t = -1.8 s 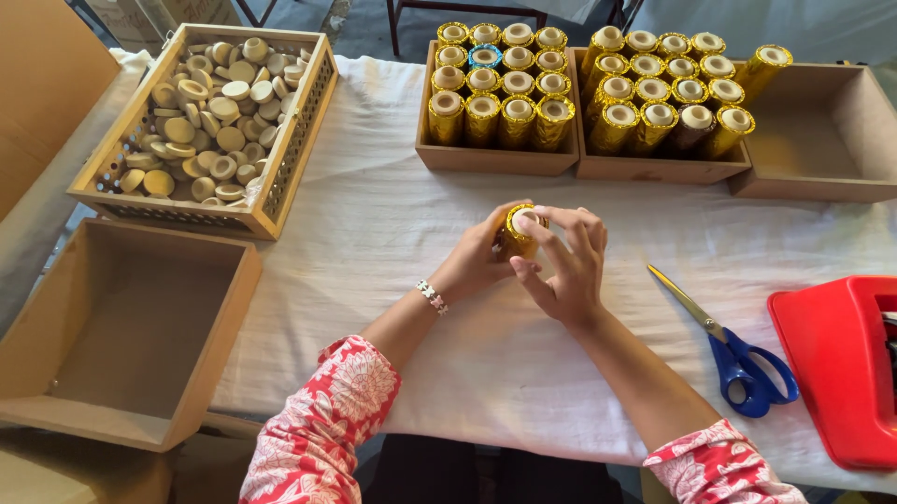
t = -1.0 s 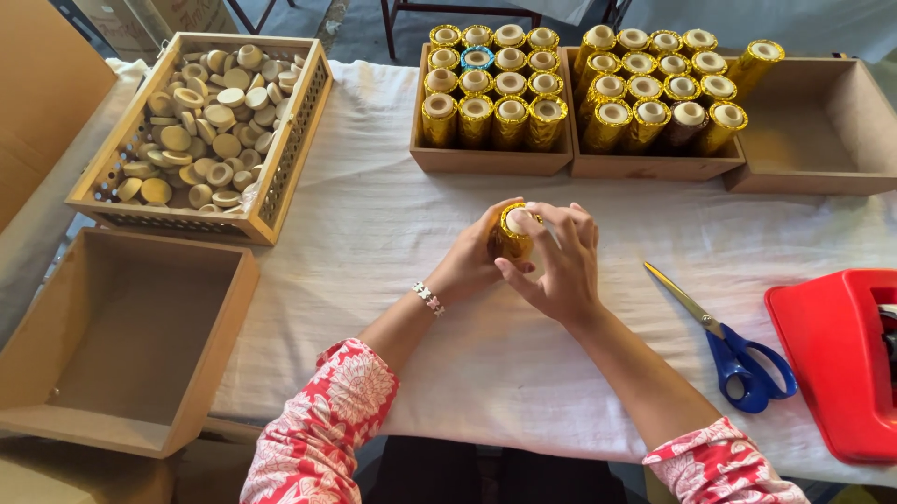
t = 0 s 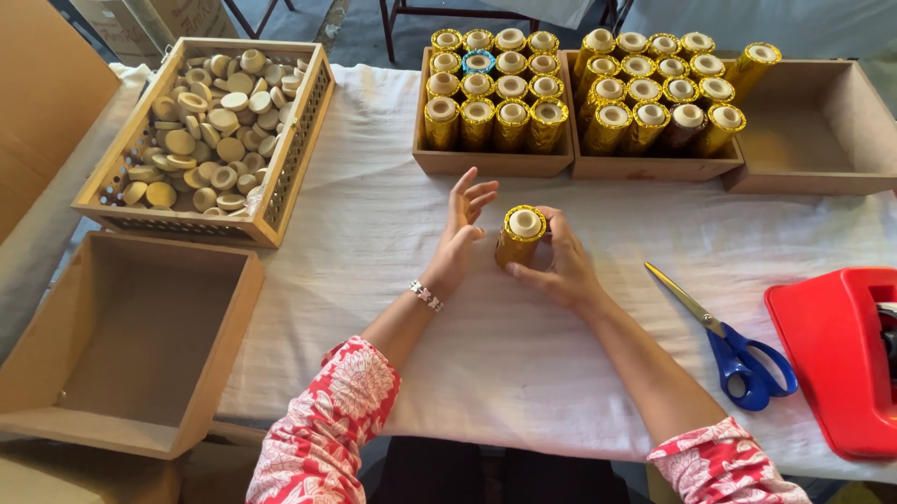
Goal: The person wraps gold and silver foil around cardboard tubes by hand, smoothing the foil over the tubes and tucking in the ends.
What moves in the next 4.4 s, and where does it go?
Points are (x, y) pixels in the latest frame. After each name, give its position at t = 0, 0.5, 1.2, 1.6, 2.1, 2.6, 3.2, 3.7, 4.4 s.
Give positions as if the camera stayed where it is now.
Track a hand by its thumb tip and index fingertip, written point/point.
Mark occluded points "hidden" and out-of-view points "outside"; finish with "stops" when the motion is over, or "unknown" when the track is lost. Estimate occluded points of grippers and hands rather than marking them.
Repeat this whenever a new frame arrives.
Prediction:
gold foil-wrapped tube: (520, 237) (521, 237) (521, 238) (621, 168) (827, 112) (772, 112) (764, 87) stops
left hand: (480, 240)/(478, 168) (479, 227)/(479, 171) (477, 223)/(477, 173) (477, 217)/(483, 173) (480, 207)/(500, 189) (480, 202)/(505, 199) (483, 203)/(511, 205) stops
right hand: (509, 268)/(533, 210) (519, 267)/(528, 225) (515, 268)/(528, 222) (591, 193)/(615, 159) (792, 133)/(859, 102) (741, 138)/(778, 117) (740, 135)/(770, 118) (791, 126)/(795, 109) (511, 277)/(509, 268)

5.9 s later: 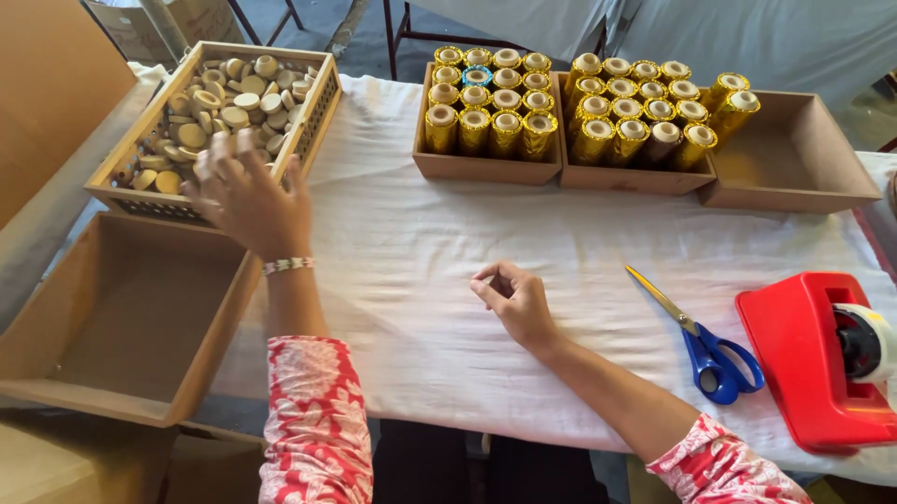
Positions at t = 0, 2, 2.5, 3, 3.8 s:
right hand: (474, 283)/(476, 285) (466, 284)/(467, 287) (465, 284)/(466, 288) (467, 281)/(468, 285) (505, 255)/(479, 264)

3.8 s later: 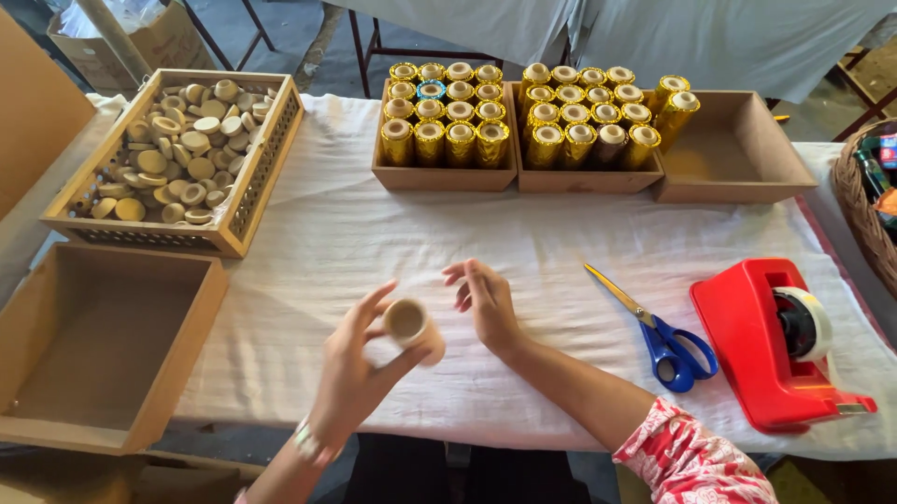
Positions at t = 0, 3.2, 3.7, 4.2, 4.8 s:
plain cardboard tube: (413, 332) (461, 289) stops
gold and silver foil sheet: hidden hidden hidden (192, 418) (443, 216)
right hand: (469, 266)/(446, 276) (497, 248)/(468, 249) (496, 247)/(465, 249) (505, 242)/(469, 251) (522, 220)/(515, 228)

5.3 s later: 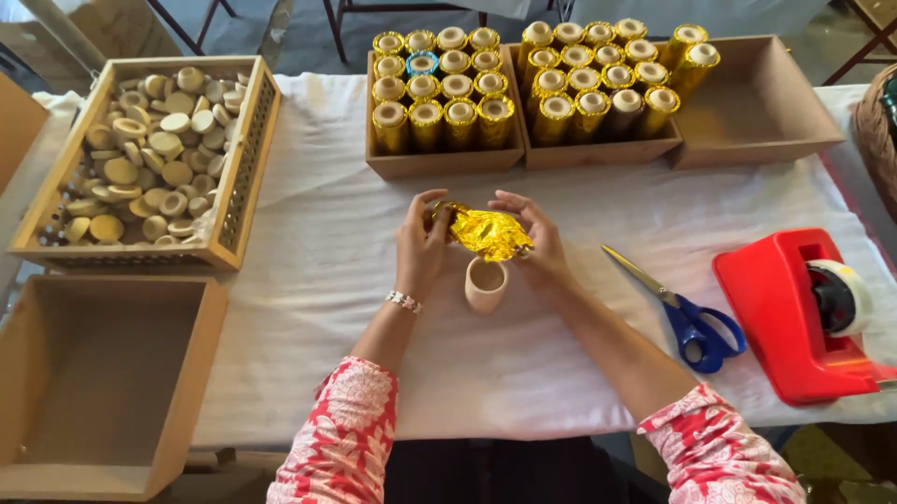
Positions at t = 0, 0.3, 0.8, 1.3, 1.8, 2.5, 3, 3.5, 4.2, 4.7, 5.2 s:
gold and silver foil sheet: (486, 232) (495, 233) (489, 210) (495, 211) (488, 209) (488, 214) (487, 212) (489, 210) (496, 206) (488, 207) (503, 210)
left hand: (444, 209)/(444, 195) (450, 210)/(448, 198) (493, 239)/(463, 188) (482, 230)/(487, 207) (483, 236)/(478, 227) (485, 249)/(475, 228) (484, 245)/(478, 234) (490, 242)/(480, 233) (488, 236)/(484, 224) (489, 241)/(479, 227) (489, 253)/(486, 241)
right hand: (489, 235)/(498, 195) (497, 235)/(494, 219) (509, 218)/(518, 221) (513, 212)/(512, 207) (498, 225)/(500, 211) (501, 228)/(500, 221) (503, 226)/(503, 221) (507, 223)/(506, 221) (512, 218)/(509, 215) (503, 220)/(500, 212) (521, 217)/(518, 206)

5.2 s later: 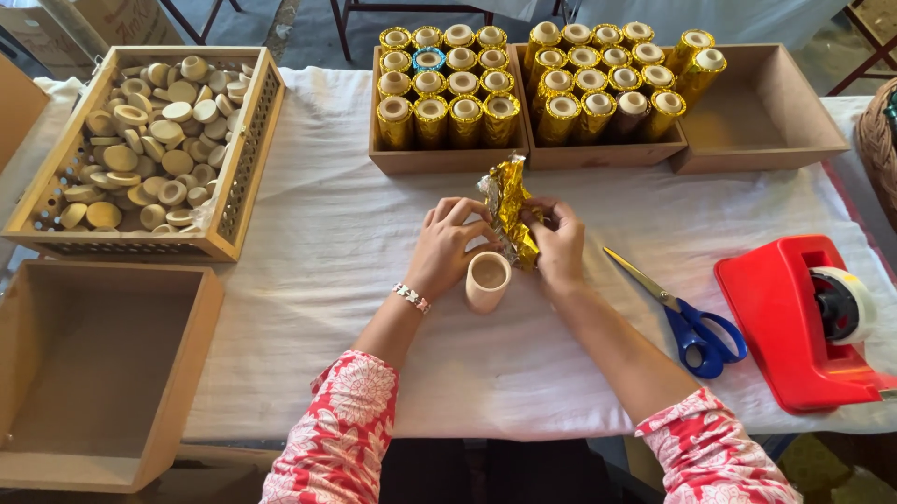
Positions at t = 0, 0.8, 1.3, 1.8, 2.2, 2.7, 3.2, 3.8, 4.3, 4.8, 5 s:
plain cardboard tube: (486, 281) (486, 281) (486, 281) (486, 281) (486, 281) (486, 281) (486, 281) (494, 278) (501, 244) (497, 262) (494, 260)
gold and silver foil sheet: (509, 210) (483, 207) (482, 221) (469, 218) (495, 197) (499, 198) (477, 199) (491, 202) (489, 216) (484, 224) (482, 219)
left hand: (494, 252)/(491, 240) (479, 218)/(457, 211) (457, 215)/(468, 203) (440, 201)/(436, 185) (472, 220)/(468, 213) (478, 231)/(468, 218) (452, 222)/(442, 198) (480, 270)/(480, 215) (487, 300)/(475, 234) (472, 231)/(456, 216) (462, 219)/(449, 232)
right hand: (526, 217)/(523, 206) (515, 224)/(519, 201) (506, 233)/(494, 207) (494, 264)/(477, 231) (512, 247)/(517, 232) (507, 250)/(505, 240) (515, 261)/(506, 258) (490, 298)/(485, 257) (514, 258)/(516, 223) (514, 277)/(502, 241) (511, 276)/(501, 239)

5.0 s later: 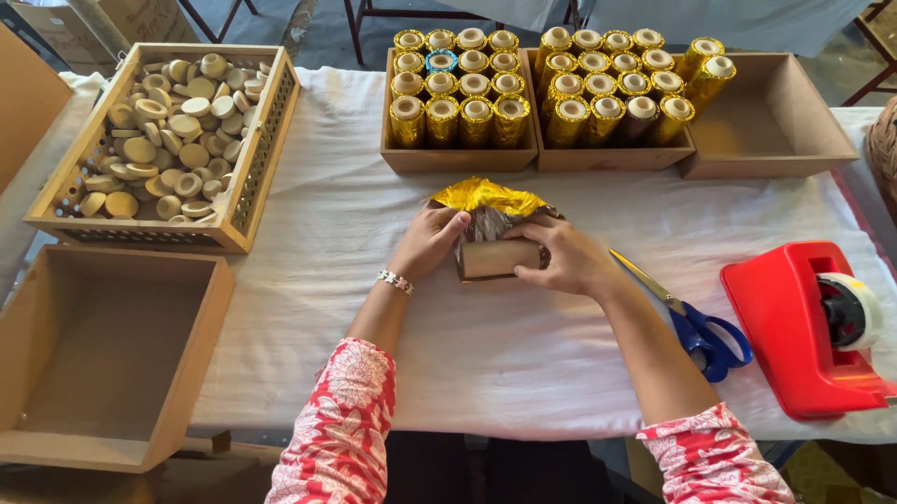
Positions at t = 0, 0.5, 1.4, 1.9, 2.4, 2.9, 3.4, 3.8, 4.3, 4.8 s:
gold and silver foil sheet: (489, 217) (487, 213) (487, 199) (492, 204) (488, 196) (494, 197) (504, 207) (505, 198) stops
left hand: (469, 216)/(456, 229) (465, 209)/(449, 215) (472, 222)/(474, 215) (466, 223)/(472, 222) (482, 242)/(477, 226) (473, 298)/(470, 242) (464, 279)/(466, 241) (456, 278)/(460, 234) (464, 297)/(468, 235) (460, 274)/(463, 240)
right hand: (517, 273)/(507, 237) (515, 273)/(509, 240) (514, 261)/(508, 234) (516, 270)/(502, 235) (518, 264)/(505, 237) (516, 263)/(511, 236) (521, 254)/(514, 230) (515, 252)/(511, 235) (515, 247)/(510, 235) (518, 277)/(511, 235)

